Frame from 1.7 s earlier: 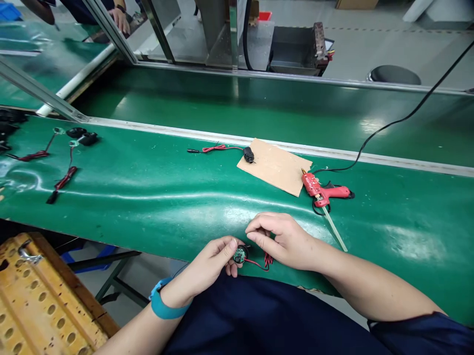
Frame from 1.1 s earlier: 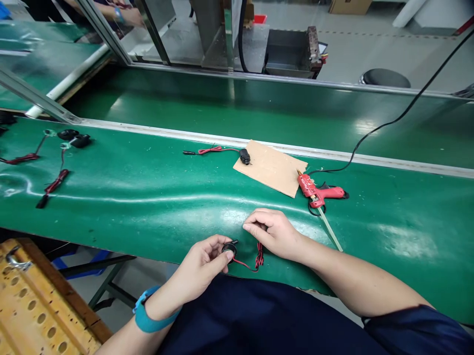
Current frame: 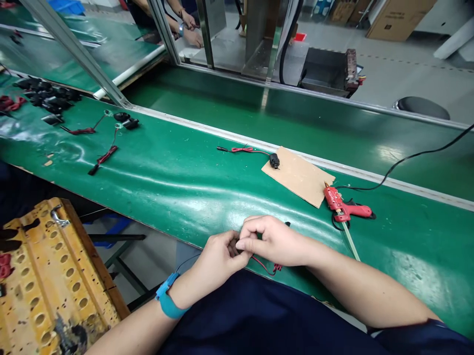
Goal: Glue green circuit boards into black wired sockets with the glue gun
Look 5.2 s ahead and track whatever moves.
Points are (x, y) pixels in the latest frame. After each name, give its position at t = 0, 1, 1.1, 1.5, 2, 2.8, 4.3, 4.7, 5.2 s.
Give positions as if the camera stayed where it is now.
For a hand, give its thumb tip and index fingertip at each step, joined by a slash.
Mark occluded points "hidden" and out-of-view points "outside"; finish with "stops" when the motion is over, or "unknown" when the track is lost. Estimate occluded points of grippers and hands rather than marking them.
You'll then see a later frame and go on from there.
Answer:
black socket with green circuit board and wires: (238, 245) (199, 287) (176, 311) outside outside outside outside outside outside
left hand: (248, 253)/(244, 252) (202, 287)/(207, 277) (177, 314)/(188, 297) outside outside outside outside outside outside
right hand: (236, 246)/(247, 251) (204, 206)/(211, 203) (180, 216)/(190, 213) (170, 235)/(178, 230) (176, 235)/(183, 226) (175, 235)/(183, 227) (177, 234)/(185, 225) (176, 235)/(185, 226) outside

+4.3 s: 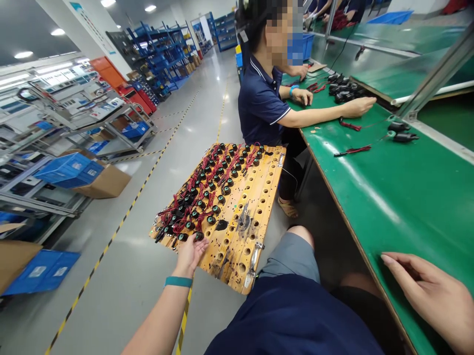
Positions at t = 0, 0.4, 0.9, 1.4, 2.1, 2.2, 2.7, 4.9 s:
black socket with green circuit board and wires: (199, 237) (204, 235) (199, 233) (190, 231) (195, 229) (195, 229) (196, 230) hidden
left hand: (197, 231)/(201, 233) (201, 230)/(204, 231) (196, 231)/(200, 229) (183, 229)/(187, 225) (194, 224)/(193, 230) stops
right hand: (387, 264)/(384, 260) (387, 264)/(384, 260) (251, 226)/(247, 224) (197, 220)/(198, 218) (194, 207)/(193, 202) (193, 207)/(192, 202) (196, 207)/(195, 202) (435, 263)/(415, 258)

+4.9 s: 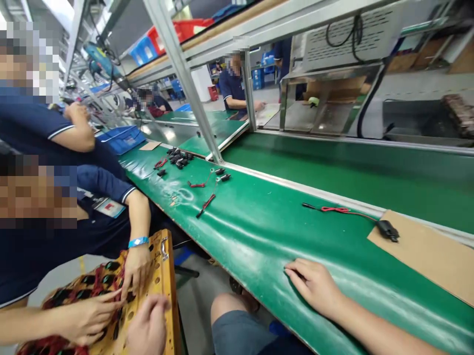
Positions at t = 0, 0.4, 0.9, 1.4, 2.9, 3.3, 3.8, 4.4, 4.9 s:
black socket with green circuit board and wires: (224, 178) (230, 176) (280, 193) (388, 308) hidden (433, 319) (456, 331) outside outside
right hand: (290, 271)/(285, 273) (286, 268)/(285, 267) (301, 256)/(301, 233) (436, 347)/outside outside outside outside outside outside

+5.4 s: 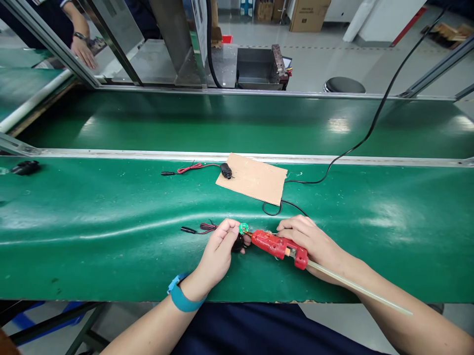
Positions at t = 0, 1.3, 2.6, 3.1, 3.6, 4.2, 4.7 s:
black socket with green circuit board and wires: (239, 242) (241, 235) (222, 278) (215, 286) (220, 285) stops
red hot glue gun: (281, 248) (277, 252) (298, 201) stops
left hand: (240, 226)/(244, 233) (239, 239)/(244, 238) (220, 261)/(227, 273) (209, 276)/(224, 267) (230, 291)/(231, 281) (227, 289)/(233, 281) (225, 286)/(230, 288)
right hand: (287, 249)/(275, 239) (285, 251)/(276, 244) (251, 269)/(238, 252) (235, 288)/(234, 290) (234, 284)/(229, 292) (235, 292)/(239, 300) (233, 293)/(243, 303)

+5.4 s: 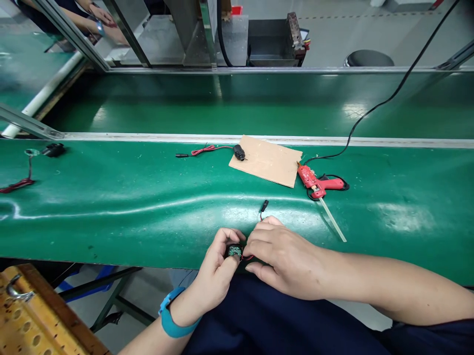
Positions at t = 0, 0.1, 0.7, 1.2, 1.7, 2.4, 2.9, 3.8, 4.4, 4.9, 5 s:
black socket with green circuit board and wires: (234, 252) (234, 253) (217, 249) (204, 246) (218, 249) (225, 248) (212, 237) (198, 234) (201, 239) (191, 240) (185, 243)
left hand: (238, 255)/(239, 247) (238, 255)/(238, 247) (221, 250)/(220, 242) (208, 247)/(206, 241) (221, 250)/(218, 222) (233, 245)/(236, 240) (220, 235)/(219, 227) (196, 232)/(202, 228) (203, 236)/(202, 231) (193, 237)/(193, 234) (186, 240)/(190, 238)
right hand: (249, 268)/(247, 264) (249, 269)/(247, 264) (251, 239)/(257, 243) (244, 274)/(253, 277) (220, 257)/(217, 249) (223, 256)/(230, 249) (222, 267)/(215, 226) (233, 247)/(231, 259) (233, 244)/(225, 250) stops

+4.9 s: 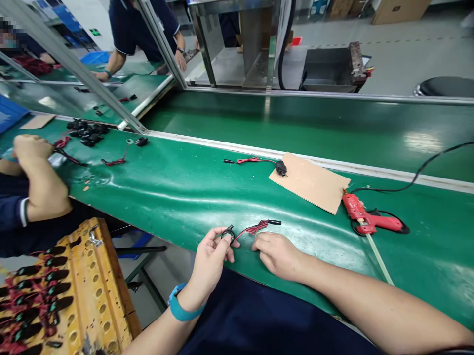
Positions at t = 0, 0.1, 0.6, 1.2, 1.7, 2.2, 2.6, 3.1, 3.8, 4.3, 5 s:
black socket with green circuit board and wires: (227, 236) (222, 236) (153, 333) outside hidden outside hidden outside outside outside outside
left hand: (231, 233)/(229, 231) (225, 234)/(226, 233) (153, 335)/(158, 321) outside unknown
right hand: (262, 250)/(252, 253) (261, 252)/(250, 253) (202, 310)/(203, 313) (211, 307)/(214, 306) (215, 290)/(218, 286) (216, 288)/(219, 284) (218, 285)/(220, 281) (215, 287)/(217, 281) (215, 288)/(217, 282) (214, 287)/(217, 284) outside

